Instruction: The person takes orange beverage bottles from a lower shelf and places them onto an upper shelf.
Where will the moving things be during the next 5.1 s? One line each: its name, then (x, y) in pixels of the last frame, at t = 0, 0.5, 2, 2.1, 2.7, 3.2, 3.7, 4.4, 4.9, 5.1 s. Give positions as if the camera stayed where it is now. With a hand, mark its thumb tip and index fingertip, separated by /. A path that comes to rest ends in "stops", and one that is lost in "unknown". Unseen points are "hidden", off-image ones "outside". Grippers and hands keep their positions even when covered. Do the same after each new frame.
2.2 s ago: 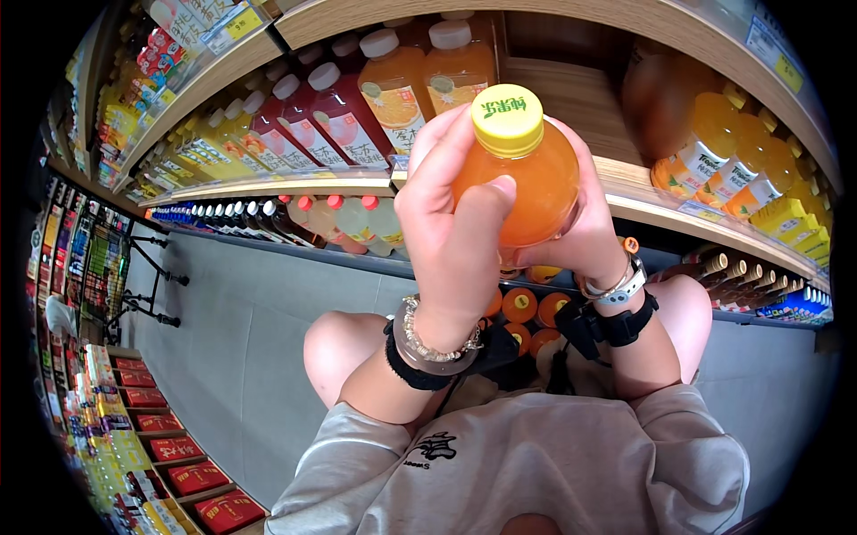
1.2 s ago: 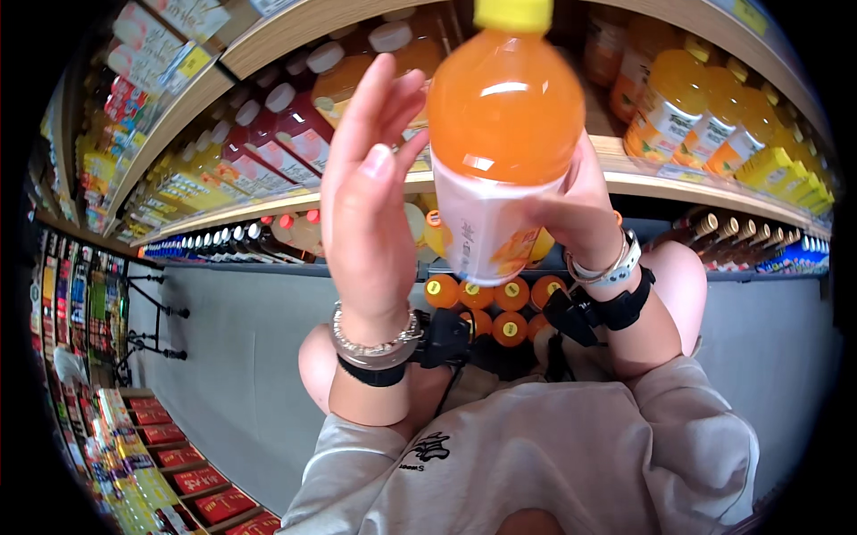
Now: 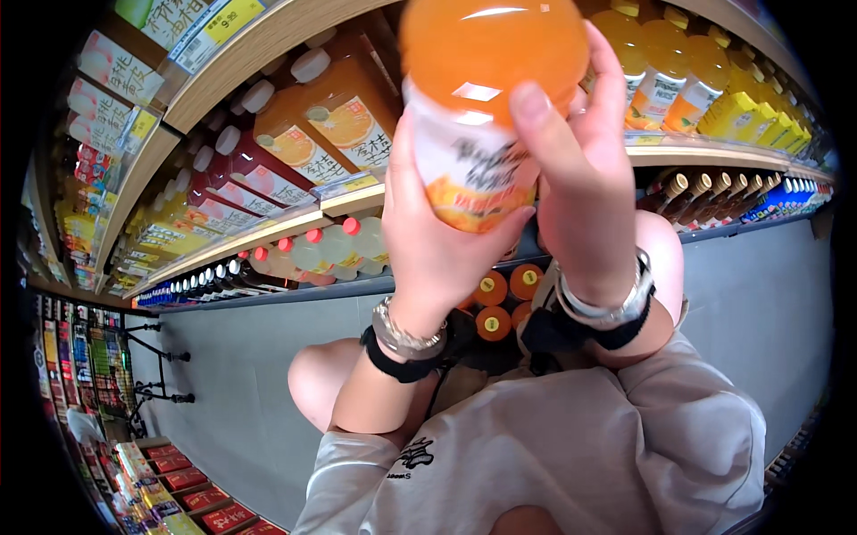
orange Tropicana juice bottle with yellow cap: (485, 100) (335, 153) (330, 183) (327, 185) (345, 179) (351, 168) (250, 177) (244, 167) (244, 170) (251, 164)
left hand: (519, 207)/(420, 111) (335, 254)/(389, 134) (311, 264)/(365, 155) (311, 266)/(363, 157) (315, 239)/(366, 145) (319, 221)/(376, 145) (204, 267)/(269, 153) (203, 261)/(250, 172) (213, 271)/(250, 189) (224, 266)/(261, 188)
right hand: (522, 51)/(555, 11) (432, 237)/(417, 91) unknown

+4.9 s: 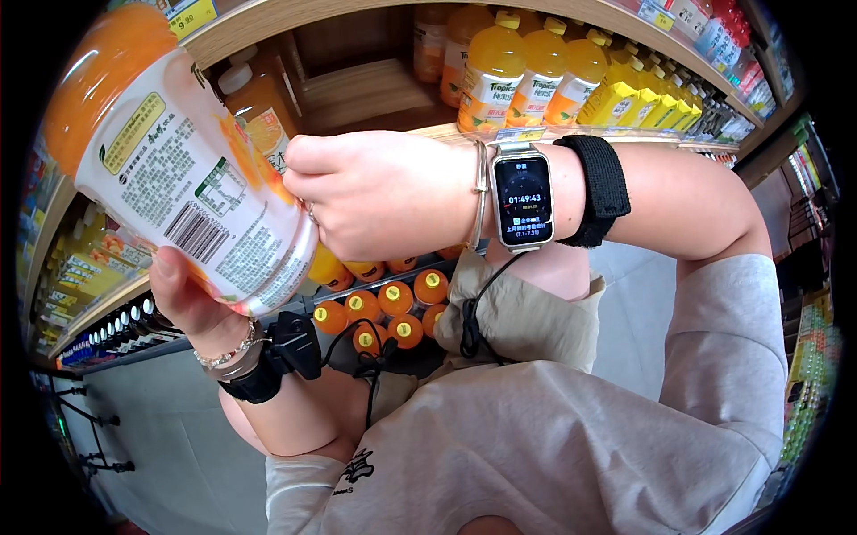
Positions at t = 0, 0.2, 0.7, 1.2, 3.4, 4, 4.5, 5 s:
orange Tropicana juice bottle with yellow cap: (177, 163) (183, 159) (190, 157) (192, 154) (233, 152) (226, 167) (252, 139) (259, 141)
left hand: (142, 264)/(178, 184) (152, 259)/(188, 185) (160, 257)/(197, 174) (162, 254)/(196, 173) (214, 215)/(247, 143) (204, 229)/(252, 132) (230, 174)/(267, 119) (229, 168)/(271, 117)
right hand: (344, 211)/(354, 205) (349, 213)/(358, 206) (368, 218)/(365, 202) (363, 216)/(367, 204) outside (401, 119)/(373, 72) (311, 195)/(312, 99) (316, 203)/(325, 101)

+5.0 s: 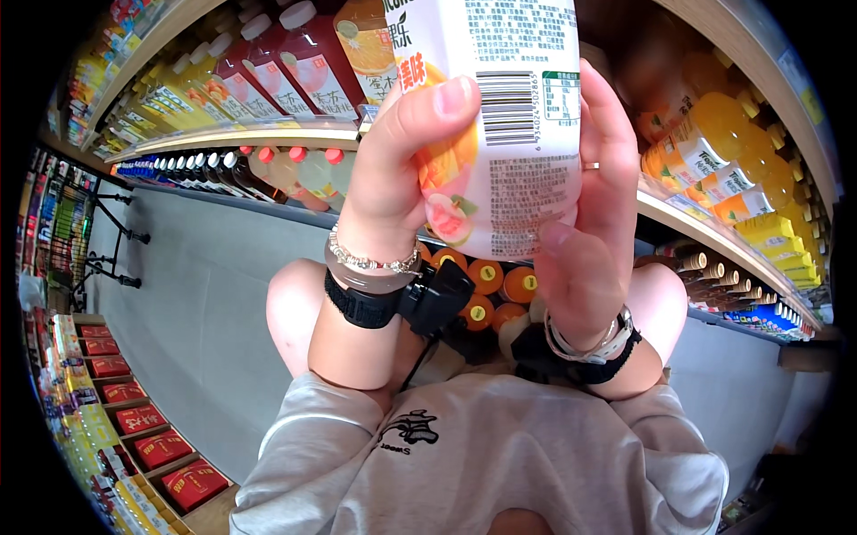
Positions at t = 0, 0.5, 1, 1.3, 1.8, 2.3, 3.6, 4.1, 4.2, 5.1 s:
orange Tropicana juice bottle with yellow cap: (489, 74) (487, 81) (487, 80) (486, 79) (482, 49) (575, 130) (608, 126) (601, 117) (584, 115) (597, 125)
left hand: (435, 86)/(509, 50) (421, 77)/(512, 61) (410, 76)/(503, 53) (432, 71)/(513, 54) (491, 136)/(501, 50) (569, 218)/(533, 95) (560, 168)/(507, 75) (565, 175)/(516, 75) (567, 176)/(516, 75) (563, 168)/(505, 74)
right hand: (548, 221)/(578, 73) (568, 253)/(570, 71) (551, 253)/(584, 75) (500, 251)/(590, 75) (515, 228)/(576, 67) (564, 238)/(632, 61) (640, 226)/(672, 68) (642, 167)/(657, 67) unknown

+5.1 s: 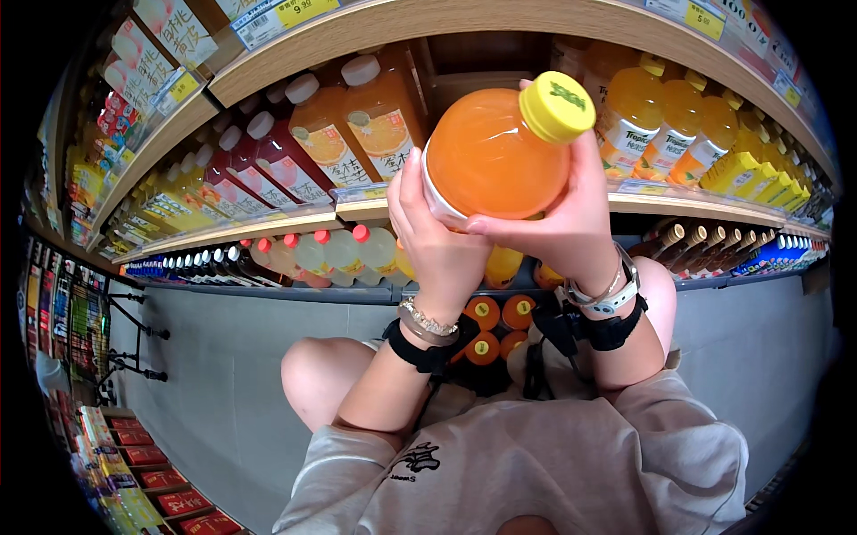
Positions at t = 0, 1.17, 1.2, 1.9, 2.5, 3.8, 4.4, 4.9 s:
orange Tropicana juice bottle with yellow cap: (495, 156) (468, 95) (470, 95) (453, 75) (437, 79) stops
orange Tropicana juice bottle with yellow cap: hidden hidden hidden (412, 310) (412, 310) (369, 300) (368, 245) (472, 234)
left hand: (493, 199)/(414, 144) (348, 146)/(351, 129) (350, 148)/(351, 130) (387, 203)/(392, 190) (403, 302)/(387, 282) (342, 261)/(336, 253) (298, 276)/(295, 124) (499, 288)/(424, 124)
right hand: (469, 227)/(525, 84) (461, 93)/(472, 68) (465, 97)/(477, 73) (448, 90)/(468, 79) (513, 109)/(496, 90) (432, 299)/(397, 227) (402, 323)/(404, 184) (478, 241)/(435, 205)

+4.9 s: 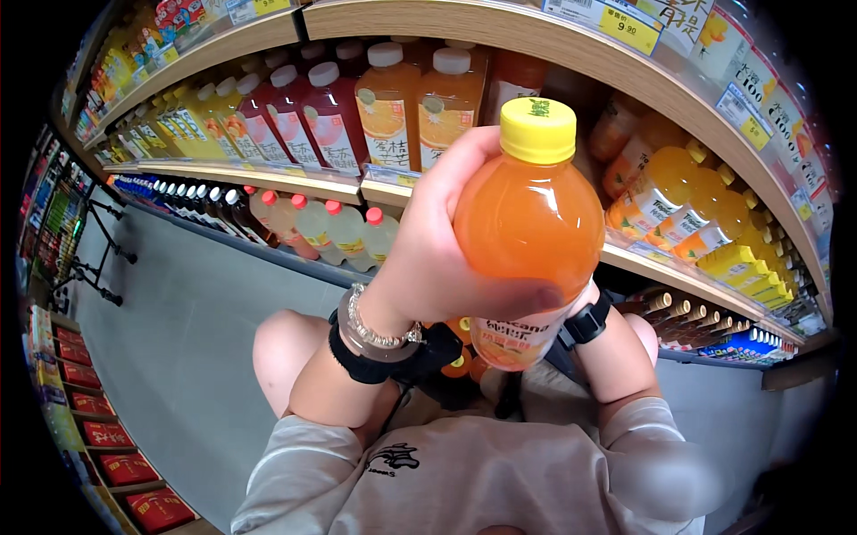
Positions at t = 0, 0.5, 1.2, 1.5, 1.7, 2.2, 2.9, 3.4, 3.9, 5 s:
orange Tropicana juice bottle with yellow cap: (525, 247) (488, 176) (500, 184) (527, 171) (572, 136) (575, 123) (574, 112) (572, 113) (566, 122) (565, 121)
left hand: (565, 299)/(538, 137) (531, 205)/(449, 103) (533, 207)/(468, 123) (548, 214)/(510, 112) (493, 169)/(467, 111) (438, 140)/(423, 113) (428, 135)/(418, 114) (436, 138)/(428, 115) (432, 140)/(426, 118) (409, 151)/(409, 136)
right hand: (521, 256)/(490, 210) (479, 264)/(509, 147) (464, 231)/(478, 179) (491, 205)/(552, 140) (541, 163)/(604, 116) (562, 128)/(576, 114) (564, 100)/(577, 98) (577, 42)/(590, 35) (536, 37)/(551, 25) (529, 50)/(540, 33)

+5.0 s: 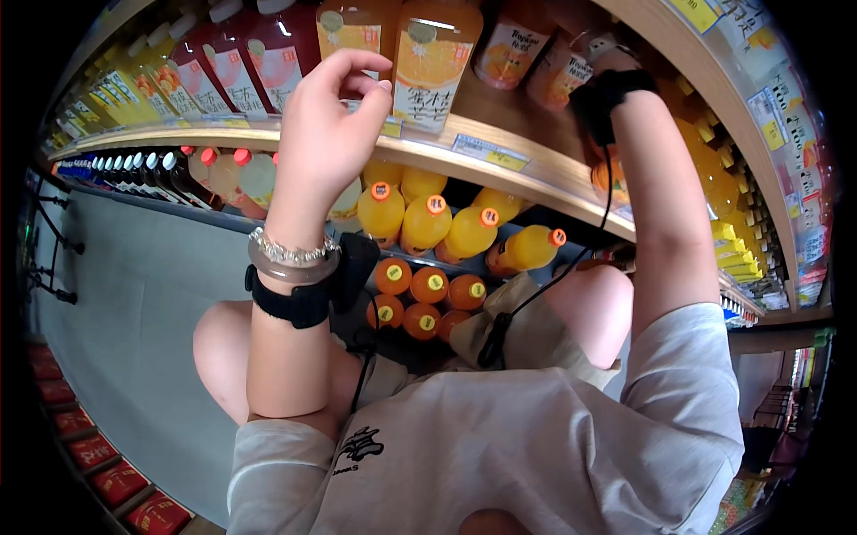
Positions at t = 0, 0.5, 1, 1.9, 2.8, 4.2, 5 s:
orange Tropicana juice bottle with yellow cap: (561, 70) (585, 61) stops
orange Tropicana juice bottle with yellow cap: (465, 293) (465, 293) (463, 291) (570, 268) (590, 276) (648, 224) (590, 175)
left hand: (383, 89)/(383, 71) (402, 212)/(400, 214) (392, 273)/(390, 254) (542, 254)/(553, 219) (471, 220)/(617, 250) (606, 280)/(581, 204) (565, 230)/(510, 165)
right hand: outside (537, 229)/(521, 214) (466, 293)/(469, 279) (622, 241)/(637, 202) (698, 92)/(644, 83) (513, 313)/(607, 173) (516, 266)/(598, 150)

